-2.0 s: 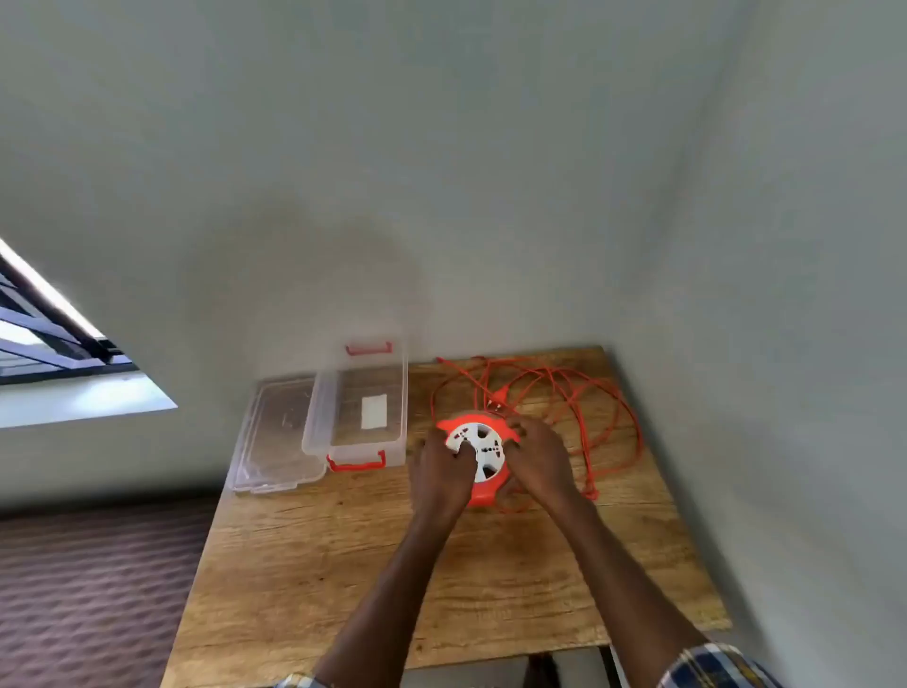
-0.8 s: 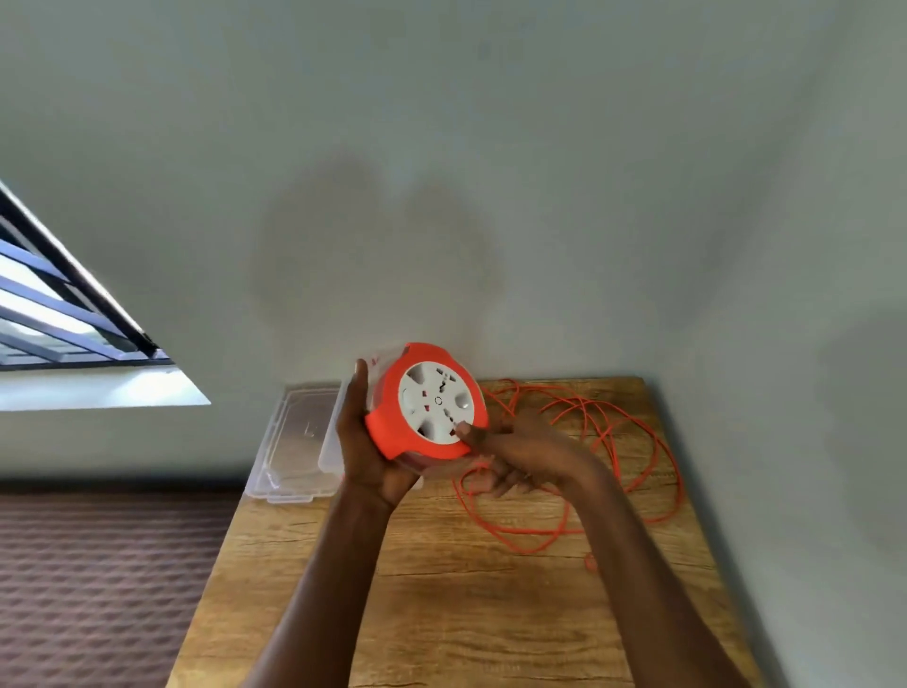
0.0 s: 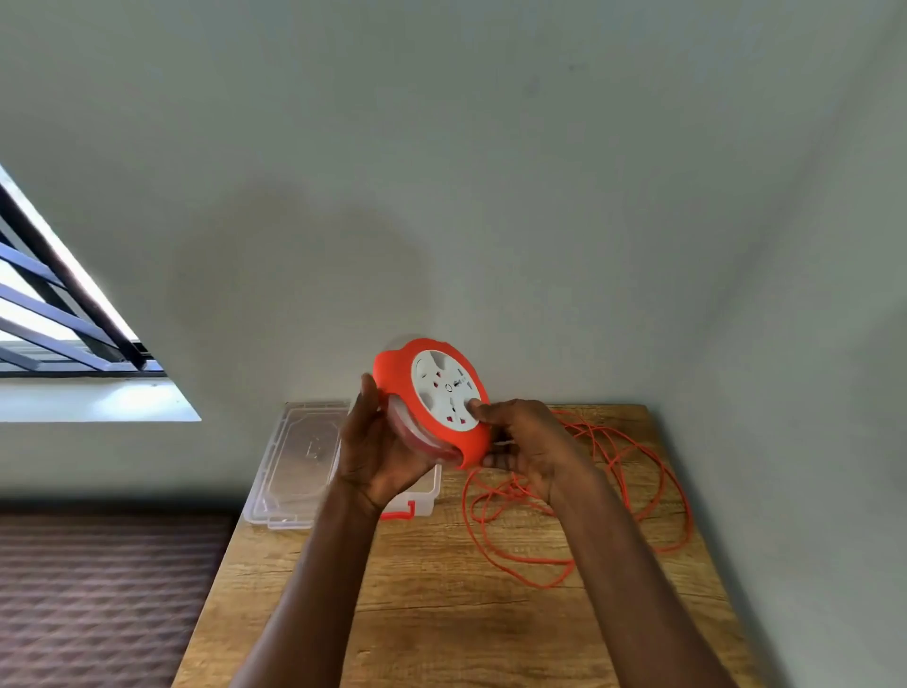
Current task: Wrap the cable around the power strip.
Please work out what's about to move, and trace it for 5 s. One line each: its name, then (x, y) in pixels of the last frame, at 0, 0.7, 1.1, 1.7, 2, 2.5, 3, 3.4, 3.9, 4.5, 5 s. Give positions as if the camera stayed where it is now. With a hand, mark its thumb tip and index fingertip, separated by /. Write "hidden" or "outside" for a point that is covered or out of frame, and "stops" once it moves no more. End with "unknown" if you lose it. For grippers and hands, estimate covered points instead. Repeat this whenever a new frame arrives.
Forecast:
orange and white extension reel with cord: (432, 403) (439, 409) (454, 408) (449, 409) (456, 409) (450, 414) (461, 415) (451, 410) (452, 410) (453, 414) (456, 404)
left hand: (406, 377)/(455, 365) (396, 358)/(463, 370) (418, 353)/(469, 372) (415, 352)/(467, 376) (428, 355)/(477, 379) (420, 358)/(469, 379) (436, 356)/(483, 381) (424, 351)/(478, 375) (420, 353)/(473, 374) (429, 352)/(475, 382) (430, 345)/(481, 371)
right hand: (464, 405)/(470, 419) (462, 429)/(438, 389) (444, 392)/(473, 369) (470, 422)/(448, 387) (455, 399)/(471, 377) (479, 434)/(449, 410) (482, 387)/(478, 381) (491, 426)/(451, 409) (455, 410)/(464, 373) (482, 427)/(449, 403) (463, 393)/(479, 375)

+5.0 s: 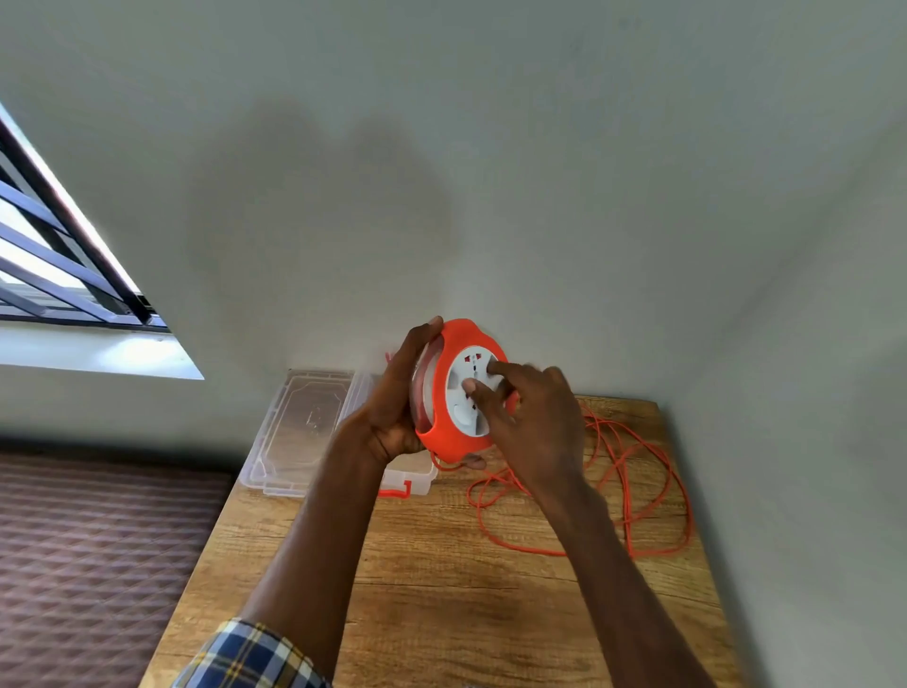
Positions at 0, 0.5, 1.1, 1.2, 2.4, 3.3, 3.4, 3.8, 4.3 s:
right hand: (471, 379)/(489, 361) (476, 416)/(458, 367) (487, 408)/(474, 365) (484, 412)/(467, 368) (490, 403)/(465, 368) (492, 419)/(460, 384) (483, 417)/(466, 372) (481, 376)/(498, 359) (480, 424)/(464, 375)

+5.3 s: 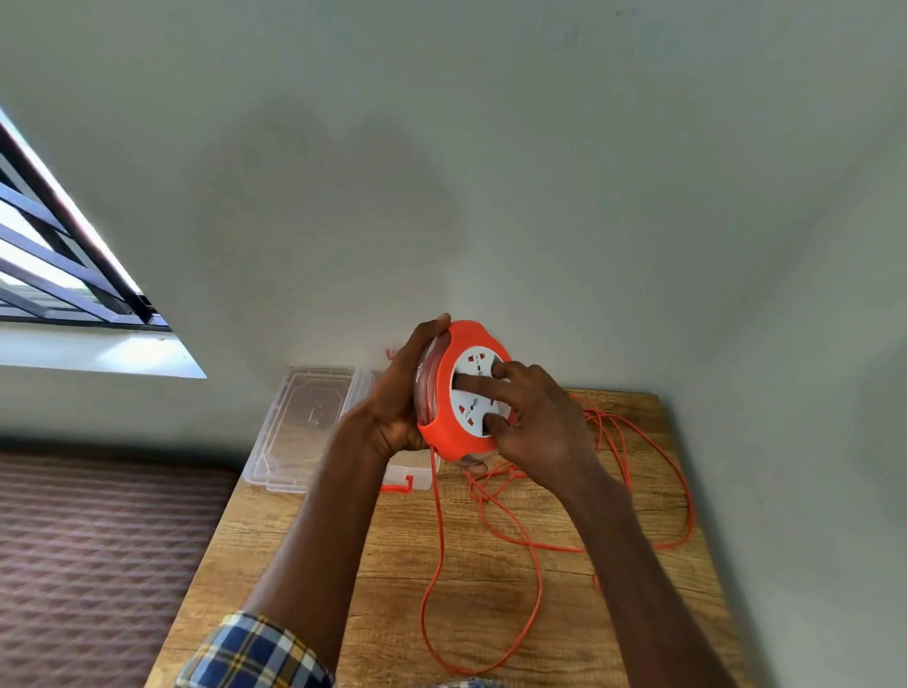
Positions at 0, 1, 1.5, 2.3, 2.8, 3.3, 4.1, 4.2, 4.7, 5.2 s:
right hand: (486, 415)/(459, 374) (491, 413)/(456, 379) (478, 390)/(485, 355) (465, 402)/(491, 351) (492, 411)/(464, 402) (490, 415)/(459, 378) (494, 416)/(460, 377) (474, 420)/(472, 357) (486, 389)/(477, 366) (473, 411)/(474, 356)

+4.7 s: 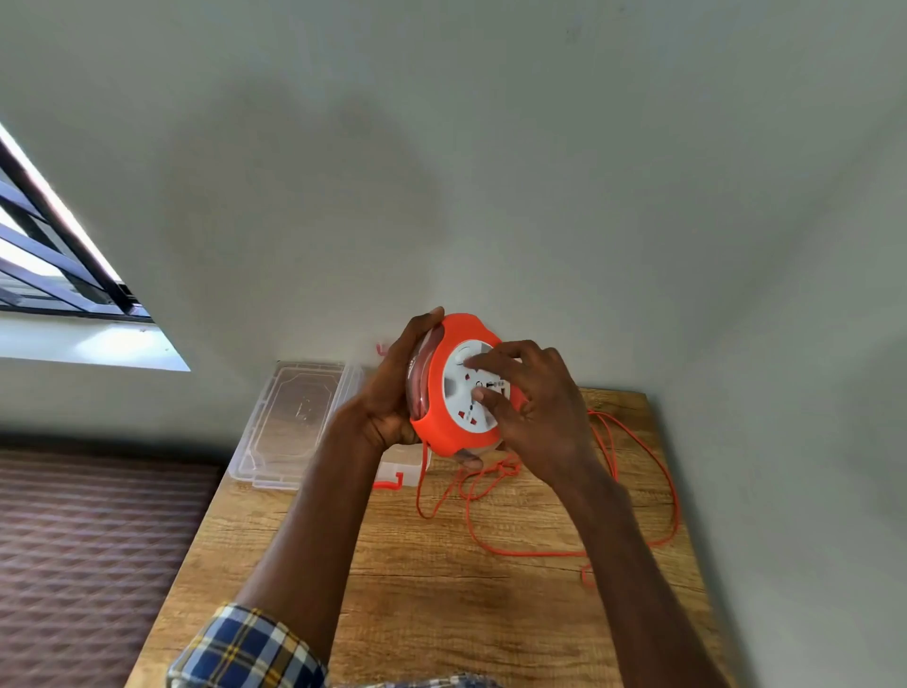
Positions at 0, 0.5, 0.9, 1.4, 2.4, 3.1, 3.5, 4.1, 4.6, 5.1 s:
orange and white extension reel with cord: (459, 384) (461, 383) (457, 382) (461, 388) (457, 379) (473, 374) (482, 373) (462, 380) (471, 380) (458, 380)
left hand: (443, 316)/(495, 351) (447, 316)/(495, 351) (440, 312)/(495, 349) (451, 320)/(497, 362) (437, 315)/(489, 343) (446, 317)/(494, 327) (442, 319)/(497, 325) (433, 321)/(482, 337) (457, 321)/(491, 337) (439, 319)/(479, 340)
right hand: (480, 386)/(472, 363) (467, 408)/(468, 353) (485, 393)/(469, 357) (475, 418)/(466, 356) (498, 404)/(452, 377) (462, 391)/(491, 333) (473, 374)/(504, 338) (507, 404)/(462, 366) (462, 379)/(501, 347) (491, 410)/(453, 373)

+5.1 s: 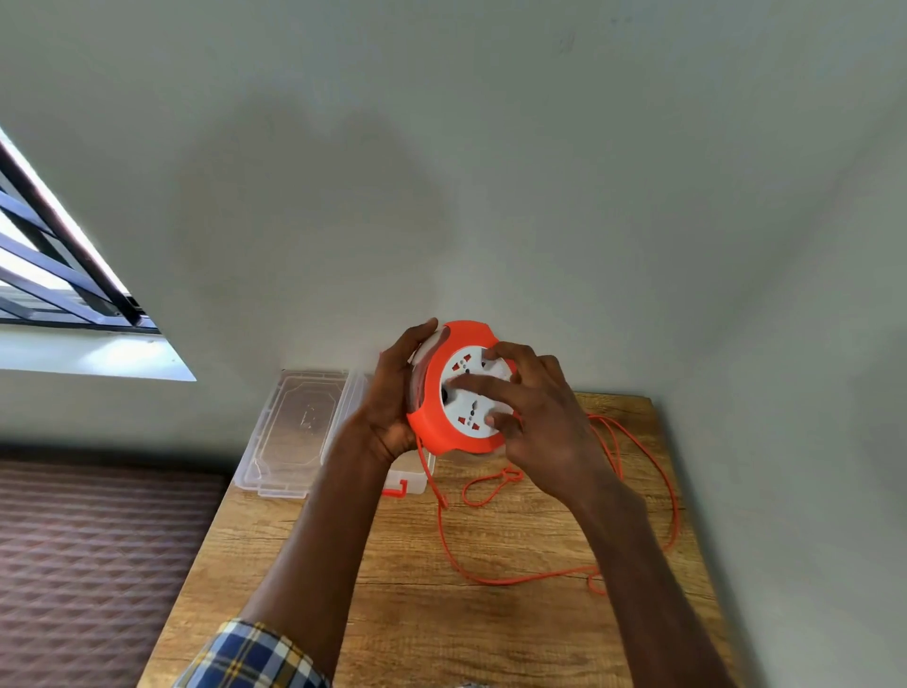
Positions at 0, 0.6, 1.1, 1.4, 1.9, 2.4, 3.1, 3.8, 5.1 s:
left hand: (441, 327)/(481, 347) (444, 331)/(482, 353) (448, 329)/(487, 349) (448, 332)/(487, 357) (462, 328)/(496, 352) (451, 326)/(485, 349) (467, 335)/(499, 366) (458, 330)/(494, 358) (452, 326)/(489, 354)
right hand: (494, 417)/(455, 381) (490, 418)/(458, 381) (466, 394)/(485, 361) (494, 426)/(457, 394) (460, 405)/(490, 356) (498, 391)/(495, 359) (458, 405)/(494, 359) (508, 422)/(466, 392) (492, 421)/(460, 376)

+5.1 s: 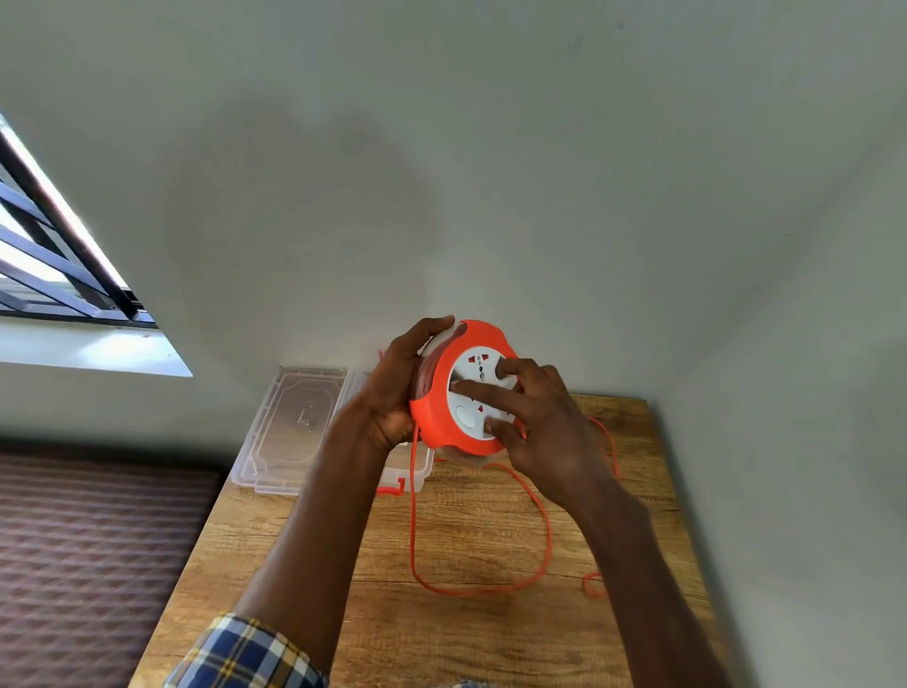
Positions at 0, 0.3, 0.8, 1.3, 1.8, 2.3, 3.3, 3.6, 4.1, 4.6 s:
orange and white extension reel with cord: (465, 389) (477, 384) (482, 380) (470, 394) (483, 382) (464, 388) (470, 382) (463, 390) (478, 386) (469, 390)
left hand: (455, 325)/(491, 353) (475, 324)/(505, 353) (471, 321)/(507, 346) (464, 331)/(496, 361) (475, 320)/(514, 350) (453, 321)/(492, 352) (457, 316)/(497, 346) (458, 325)/(494, 356) (470, 324)/(505, 351) (460, 324)/(494, 354)
right hand: (493, 419)/(463, 375) (472, 397)/(503, 355) (497, 382)/(513, 352) (489, 429)/(472, 377) (494, 373)/(518, 356) (489, 419)/(465, 371) (502, 395)/(485, 373) (493, 418)/(463, 378) (477, 374)/(509, 358) (498, 422)/(468, 374)

